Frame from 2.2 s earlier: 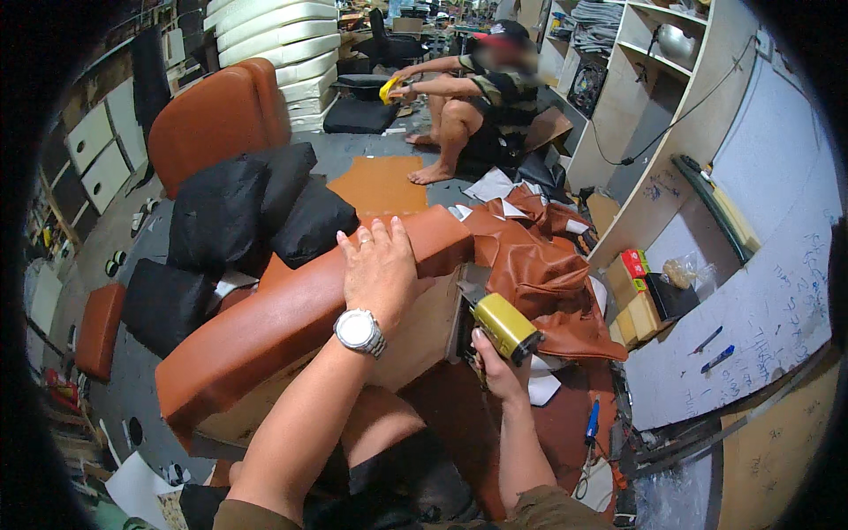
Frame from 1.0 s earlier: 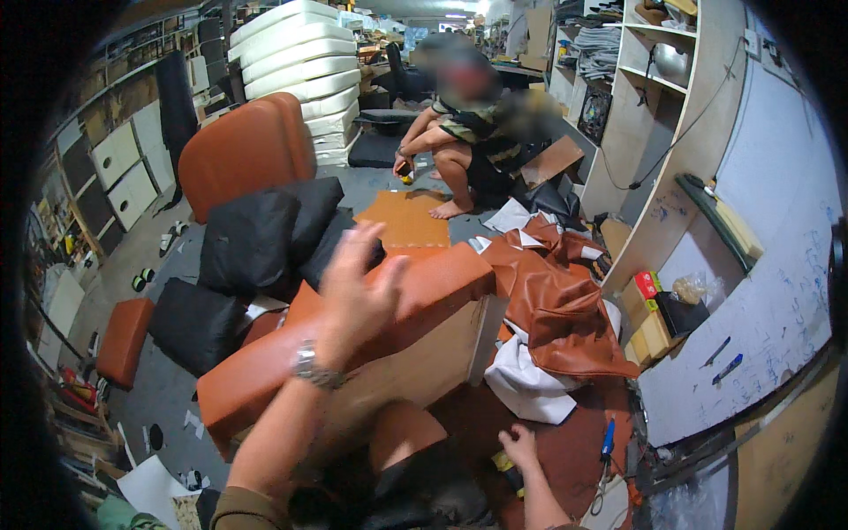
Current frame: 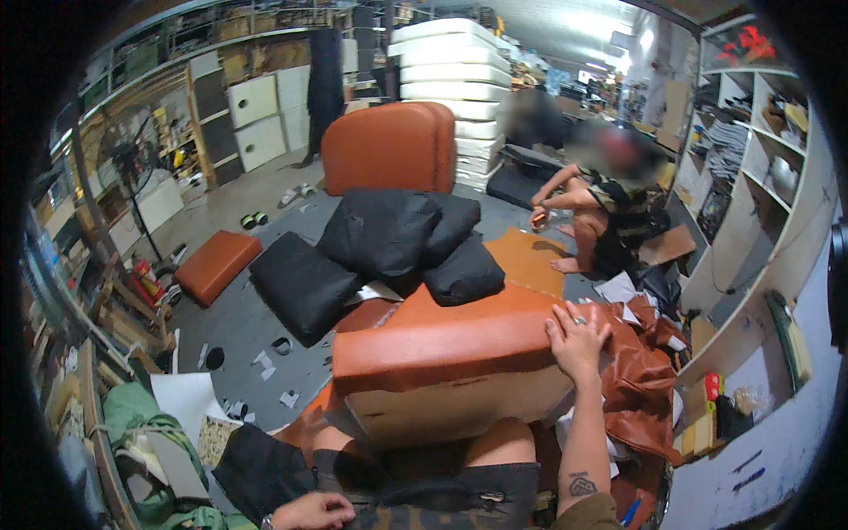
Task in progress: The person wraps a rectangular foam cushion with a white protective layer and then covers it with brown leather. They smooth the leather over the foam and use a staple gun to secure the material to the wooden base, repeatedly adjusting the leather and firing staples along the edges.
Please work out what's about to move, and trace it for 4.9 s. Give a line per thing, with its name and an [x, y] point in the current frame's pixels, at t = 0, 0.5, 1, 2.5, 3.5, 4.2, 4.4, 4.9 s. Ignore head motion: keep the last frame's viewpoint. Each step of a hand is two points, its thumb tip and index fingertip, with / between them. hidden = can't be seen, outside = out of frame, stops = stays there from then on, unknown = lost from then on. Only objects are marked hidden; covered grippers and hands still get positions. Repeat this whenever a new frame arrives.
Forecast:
brown leather cushion with wooden base: [457, 371] [455, 384] [455, 384] [471, 358] [474, 367] [464, 347] [463, 347] [463, 354]
yellow and black staple gun: [545, 504] [545, 504] [545, 504] [545, 504] [545, 504] [543, 505] [543, 505] [557, 399]
left hand: [344, 507]/[346, 505] outside/[360, 526] outside [515, 294]/[512, 290] [530, 341]/[520, 292] [511, 324]/[504, 276] [515, 327]/[507, 277] [520, 333]/[509, 282]
right hand: [547, 325]/[557, 309] [559, 335]/[567, 320] [557, 340]/[567, 323] [532, 340]/[518, 346] [539, 355]/[524, 363] [516, 516]/[547, 505] [513, 520]/[558, 504] [537, 421]/[543, 415]

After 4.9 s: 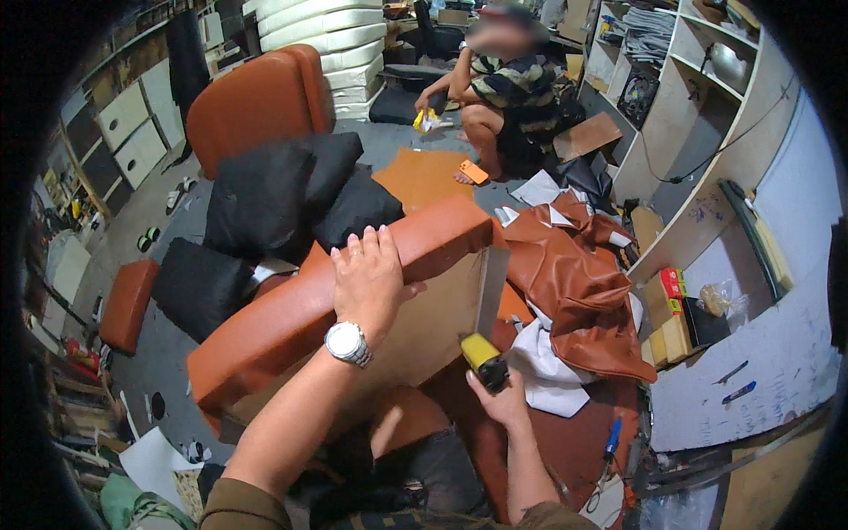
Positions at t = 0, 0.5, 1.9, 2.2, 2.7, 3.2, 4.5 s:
brown leather cushion with wooden base: [358, 326] [359, 327] [350, 332] [348, 322] [371, 342] [398, 388] [377, 299]
yellow and black staple gun: [484, 360] [462, 319] [429, 353] [513, 420] hidden hidden hidden
left hand: [414, 287]/[380, 227] [404, 283]/[381, 231] [367, 319]/[355, 242] [373, 320]/[357, 242] [424, 342]/[385, 260] [271, 457]/[261, 423] [187, 278]/[212, 268]
right hand: [472, 380]/[479, 368] [436, 328]/[439, 321] [414, 366]/[423, 352] [502, 430]/[518, 417] [533, 301]/[554, 280] [573, 249]/[571, 251] [542, 263]/[553, 262]

